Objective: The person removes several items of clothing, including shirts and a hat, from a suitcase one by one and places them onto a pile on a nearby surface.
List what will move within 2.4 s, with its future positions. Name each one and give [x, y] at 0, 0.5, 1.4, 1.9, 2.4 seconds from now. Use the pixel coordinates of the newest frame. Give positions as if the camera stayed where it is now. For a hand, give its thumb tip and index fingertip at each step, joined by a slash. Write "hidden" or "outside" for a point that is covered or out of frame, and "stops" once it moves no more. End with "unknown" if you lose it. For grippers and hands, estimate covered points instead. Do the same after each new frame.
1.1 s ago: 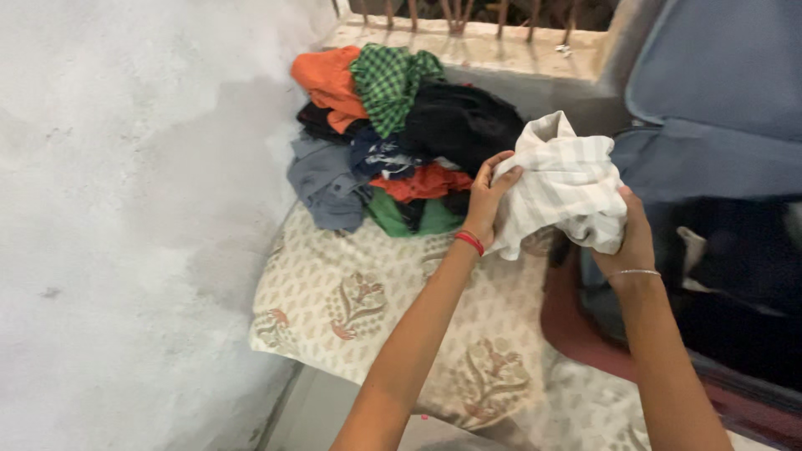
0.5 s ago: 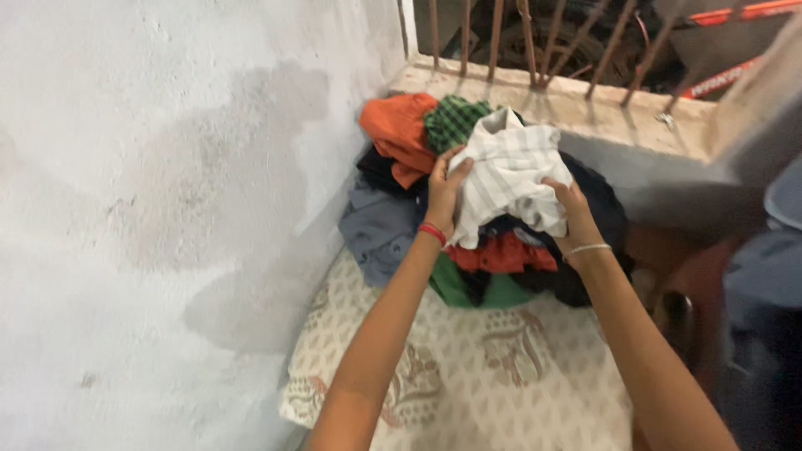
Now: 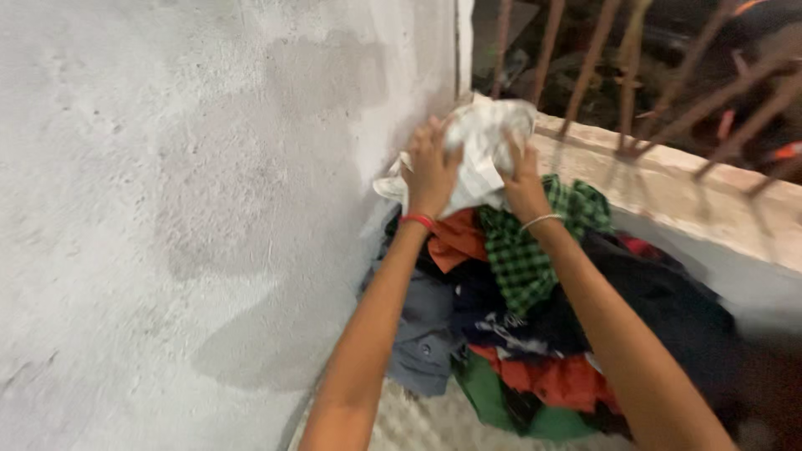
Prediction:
white striped shirt: [474, 153] [432, 187] [423, 178] stops
left hand: [456, 152]/[441, 120] [428, 217]/[424, 199] [475, 211]/[469, 183] [581, 285]/[580, 246] [705, 392]/[717, 347]
right hand: [493, 165]/[507, 126] [446, 192]/[446, 181] [490, 223]/[495, 186] [587, 281]/[590, 239] [700, 370]/[715, 323]

